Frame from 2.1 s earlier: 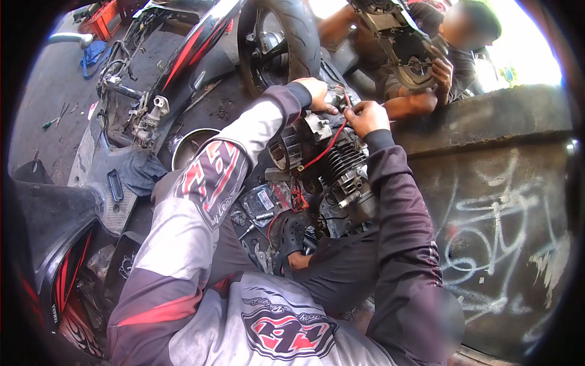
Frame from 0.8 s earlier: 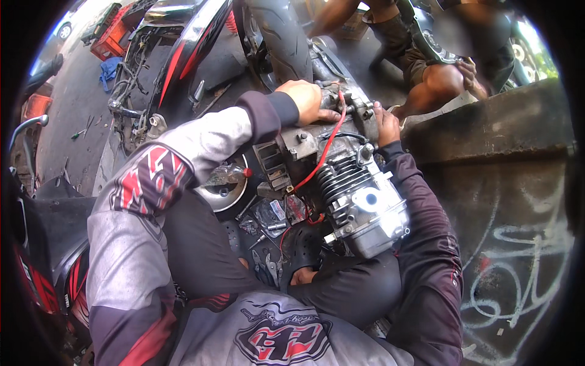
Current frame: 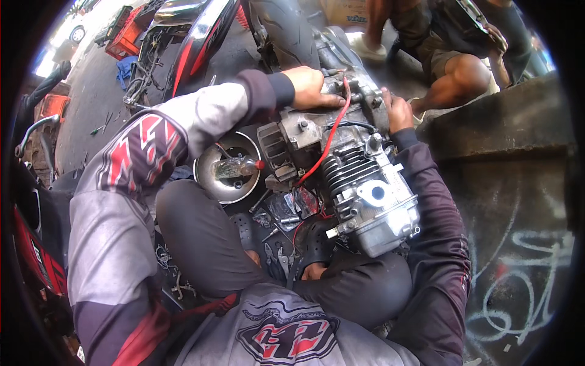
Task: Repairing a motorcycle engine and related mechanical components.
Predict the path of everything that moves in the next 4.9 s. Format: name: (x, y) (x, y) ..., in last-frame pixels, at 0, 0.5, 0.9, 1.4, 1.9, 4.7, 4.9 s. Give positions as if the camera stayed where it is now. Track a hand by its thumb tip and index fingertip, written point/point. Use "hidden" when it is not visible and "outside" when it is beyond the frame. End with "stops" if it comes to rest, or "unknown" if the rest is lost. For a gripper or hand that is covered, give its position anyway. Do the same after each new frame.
left hand: (342, 105)/(305, 95) (353, 102)/(318, 94) (270, 80)/(263, 75) (204, 270)/(210, 258) (151, 284)/(156, 278) (200, 289)/(194, 278) (205, 289)/(197, 275)
right hand: (382, 88)/(384, 102) (388, 90)/(392, 101) (429, 98)/(421, 94) (435, 239)/(424, 223) (405, 279)/(414, 251) unknown

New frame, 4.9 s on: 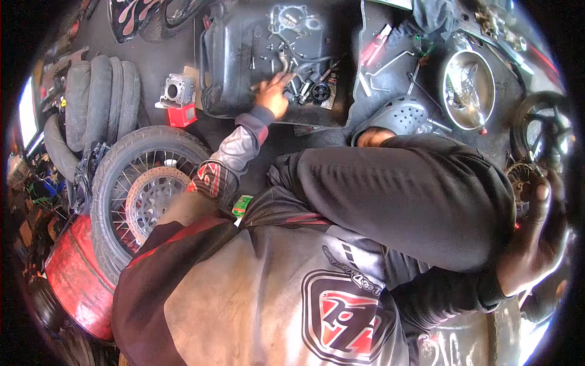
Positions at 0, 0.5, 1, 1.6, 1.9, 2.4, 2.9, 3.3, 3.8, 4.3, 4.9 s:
silver cylinder gasket: (289, 19) (289, 19) (289, 19) (289, 19) (289, 19) (289, 19) (280, 24) (276, 24) (276, 52) (276, 52) hidden
bent brown hose: (282, 63) (277, 69) (287, 90) (278, 92) stops
small metal bolt: hidden hidden hidden hidden hidden hidden (534, 163) (530, 159) (532, 163) (531, 161) (542, 148)
left hand: (281, 95)/(292, 74) (278, 102)/(294, 90) (278, 76)/(286, 61) (272, 69)/(273, 56) (294, 70)/(293, 59) (280, 73)/(277, 69) (262, 38)/(262, 22) (269, 45)/(275, 25) (271, 41)/(276, 22) (273, 51)/(277, 43) (272, 20)/(263, 17)

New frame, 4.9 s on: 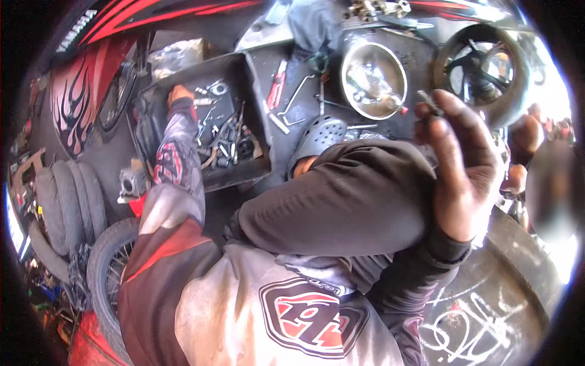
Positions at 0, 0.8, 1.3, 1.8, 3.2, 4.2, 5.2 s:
small metal bolt: (428, 101) (446, 110) (438, 109) (454, 93) hidden hidden hidden
small silver fastener: hidden hidden hidden hidden (161, 113) (431, 173) (514, 165)
left hand: (190, 92)/(182, 91) (207, 95)/(206, 90) (235, 88)/(235, 88) (233, 87)/(230, 87) (162, 113)/(162, 114) (434, 184)/(416, 169) (514, 172)/(513, 181)
right hand: (440, 124)/(440, 94) (449, 132)/(453, 108) (441, 125)/(440, 110) (455, 119)/(457, 104) (458, 199)/(456, 185) (489, 272)/(481, 269) (539, 224)/(533, 223)

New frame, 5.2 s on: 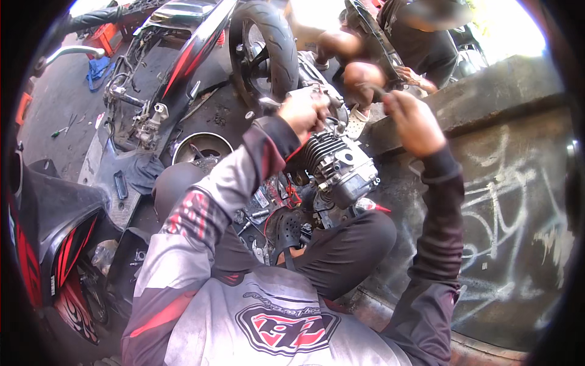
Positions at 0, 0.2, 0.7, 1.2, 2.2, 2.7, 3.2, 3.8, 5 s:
small silver fastener: (320, 96) (348, 123) (343, 103) hidden hidden hidden hidden hidden hidden
left hand: (327, 99)/(337, 104) (349, 122)/(357, 118) (346, 100)/(354, 102) (339, 93)/(348, 104) (371, 123)/(373, 119) (370, 117)/(375, 118) (362, 117)/(363, 106) (292, 66)/(300, 47) (295, 65)/(311, 72)
right hand: (387, 96)/(389, 102) (350, 100)/(355, 106) (352, 103)/(356, 103) (355, 98)/(354, 96) (315, 92)/(316, 94) (334, 93)/(336, 95) (337, 77)/(339, 72) (302, 73)/(301, 66) (319, 88)/(324, 81)

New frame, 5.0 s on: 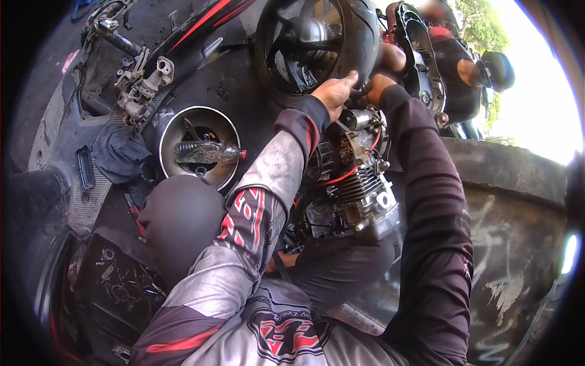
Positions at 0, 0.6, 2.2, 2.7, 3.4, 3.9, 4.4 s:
blue and grey cordless impact driver: hidden hidden hidden (367, 193) (315, 156) (346, 167) (422, 250)
long metal socket bit: hidden hidden (316, 268) (201, 179) (226, 204) (252, 229) (297, 247)
left hand: (355, 73)/(363, 86) (355, 74)/(359, 87) (396, 206)/(379, 197) (211, 214)/(203, 201) (240, 234)/(228, 218) (253, 237)/(252, 241) (288, 248)/(297, 234)
right hand: (360, 102)/(364, 95) (354, 102)/(361, 97) (413, 234)/(414, 226) (339, 245)/(337, 243) (323, 140)/(320, 137) (357, 162)/(350, 154) (410, 234)/(418, 228)

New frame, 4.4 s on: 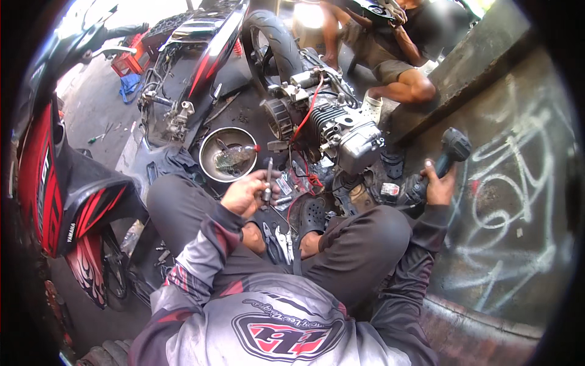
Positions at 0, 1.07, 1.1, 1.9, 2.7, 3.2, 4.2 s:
blue and grey cordless impact driver: (441, 165) (226, 167) (223, 166) (221, 116) (237, 85) (247, 84) (248, 75)
long metal socket bit: (269, 178) (215, 113) (217, 111) (251, 87) (270, 67) hidden hidden
left hand: (266, 185)/(278, 176) (239, 114)/(243, 120) (241, 113)/(244, 118) (249, 112)/(260, 90) (257, 75)/(278, 78) (271, 75)/(287, 80) (272, 67)/(281, 81)
right hand: (430, 161)/(441, 154) (239, 190)/(244, 164) (240, 186)/(245, 158) (228, 145)/(249, 128) (250, 119)/(271, 109) (265, 108)/(294, 103) (267, 105)/(294, 101)

